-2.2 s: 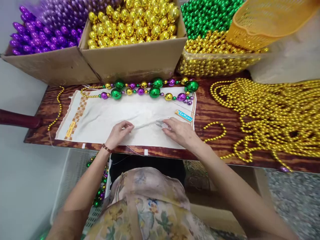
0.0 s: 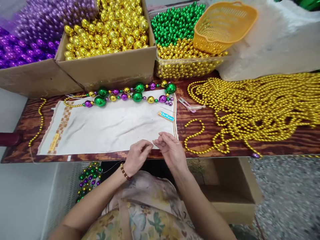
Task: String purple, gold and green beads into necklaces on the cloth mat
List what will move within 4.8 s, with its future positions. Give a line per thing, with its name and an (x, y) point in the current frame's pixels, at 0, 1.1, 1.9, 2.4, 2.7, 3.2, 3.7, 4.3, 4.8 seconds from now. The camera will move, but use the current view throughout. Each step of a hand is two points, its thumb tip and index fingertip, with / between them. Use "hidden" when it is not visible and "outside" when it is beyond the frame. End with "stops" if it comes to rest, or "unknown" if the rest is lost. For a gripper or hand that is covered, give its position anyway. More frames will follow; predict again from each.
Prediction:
thin white thread: (153, 144) (176, 174) (163, 169) (152, 151) (150, 145) (145, 144) stops
long beading needle: hidden hidden hidden (148, 150) (146, 143) (143, 145) (143, 145) (142, 145) (141, 143)
left hand: (151, 145)/(152, 148) (203, 143)/(202, 143) (183, 111)/(182, 113) (147, 148)/(149, 142) (145, 147)/(149, 142) (144, 149)/(148, 143) (143, 149)/(148, 143) (141, 150)/(148, 144) (140, 148)/(148, 144)
right hand: (161, 133)/(160, 133) (151, 170)/(149, 173) (170, 158)/(169, 161) (156, 148)/(156, 149) (154, 142)/(153, 145) (150, 142)/(149, 145) (150, 144)/(148, 146) (148, 143)/(146, 145) (146, 141)/(146, 141)

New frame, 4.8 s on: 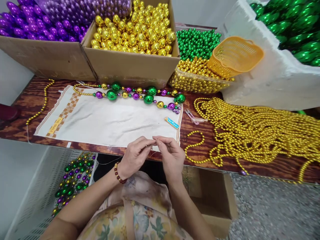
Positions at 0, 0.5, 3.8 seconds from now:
orange plastic basket: (235, 57) (235, 57) (246, 53)
left hand: (151, 146)/(159, 144) (151, 146)/(160, 143) (231, 63)/(237, 62)
right hand: (158, 140)/(157, 140) (163, 135)/(162, 138) unknown

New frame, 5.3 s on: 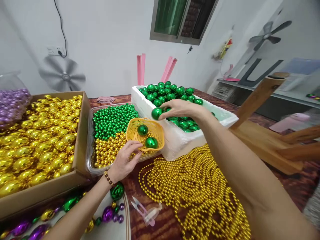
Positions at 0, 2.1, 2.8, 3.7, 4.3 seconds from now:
large green bead: (157, 113) (149, 130) stops
left hand: (140, 153)/(144, 147) outside outside outside outside

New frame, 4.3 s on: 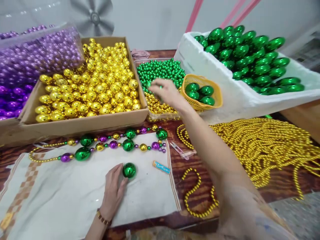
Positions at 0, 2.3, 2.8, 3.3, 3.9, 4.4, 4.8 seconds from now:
blue needle packet: (162, 167) (162, 167) (162, 167) (162, 167) (162, 167) (158, 167) (174, 158)
handful of small green beads: (153, 88) (150, 156) stops
handful of small light purple beads: hidden hidden hidden (129, 142) (143, 152) (139, 162) (139, 162)
right hand: (150, 89)/(152, 93) (168, 149)/(160, 145) (178, 147)/(171, 144) (162, 161)/(157, 159) (151, 169)/(150, 166) (164, 171)/(161, 165) (175, 165)/(176, 159)

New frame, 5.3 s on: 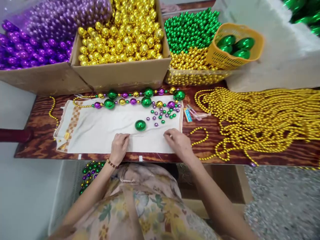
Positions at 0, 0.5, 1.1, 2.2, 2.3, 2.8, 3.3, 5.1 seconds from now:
thin white thread: (158, 155) (138, 136) (148, 144) (165, 153) (161, 152) (154, 150) (154, 147) hidden
long beading needle: (140, 133) (137, 133) (149, 145) (163, 139) (157, 138) (148, 138) (149, 136) (134, 126)
small green bead: hidden hidden hidden (149, 115) (143, 116) (134, 117) (142, 124) (141, 135)
left hand: (129, 138)/(131, 136) (131, 136)/(131, 136) (132, 140)/(131, 140) (149, 114)/(152, 114) (142, 115)/(146, 114) (133, 117)/(134, 115) (144, 126)/(142, 118) (77, 77)/(83, 74)
right hand: (167, 133)/(166, 134) (146, 137)/(144, 136) (160, 149)/(157, 151) (168, 151)/(164, 150) (164, 151)/(160, 149) (154, 148)/(150, 147) (154, 146)/(150, 145) (142, 139)/(142, 141)

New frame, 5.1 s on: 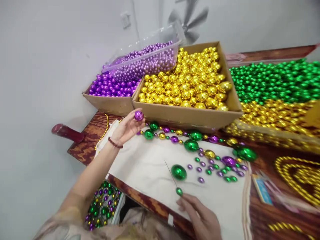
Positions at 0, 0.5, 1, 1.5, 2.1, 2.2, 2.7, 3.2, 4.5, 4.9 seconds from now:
long beading needle: (171, 174) (171, 180) (171, 180) (176, 183) (176, 160) (178, 163) (200, 193) (198, 199) (199, 192) (188, 185)
small green bead: (179, 191) (179, 197) (178, 196) (179, 195) (178, 191) (180, 195) (193, 217) (199, 227) (208, 229) (198, 219)
large purple bead: (138, 115) (158, 151) (159, 152) (170, 166) (178, 176) (179, 179) (197, 207) (199, 216) (204, 214) (193, 200)
small gold bead: hidden hidden hidden hidden hidden hidden hidden hidden (242, 163) (181, 161)
left hand: (135, 113)/(140, 111) (157, 150)/(159, 144) (159, 151)/(161, 144) (174, 172)/(172, 158) (183, 185)/(182, 170) (186, 188)/(183, 172) (177, 175)/(180, 168) (209, 173)/(208, 173) (250, 161)/(248, 162) (181, 159)/(185, 158)
right hand: (181, 199)/(179, 200) (185, 208)/(180, 206) (183, 206)/(179, 206) (181, 203)/(177, 203) (179, 202)/(176, 197) (181, 200)/(179, 199) (193, 219)/(191, 221) (201, 228)/(198, 234) (212, 235)/outside (202, 227)/(199, 236)

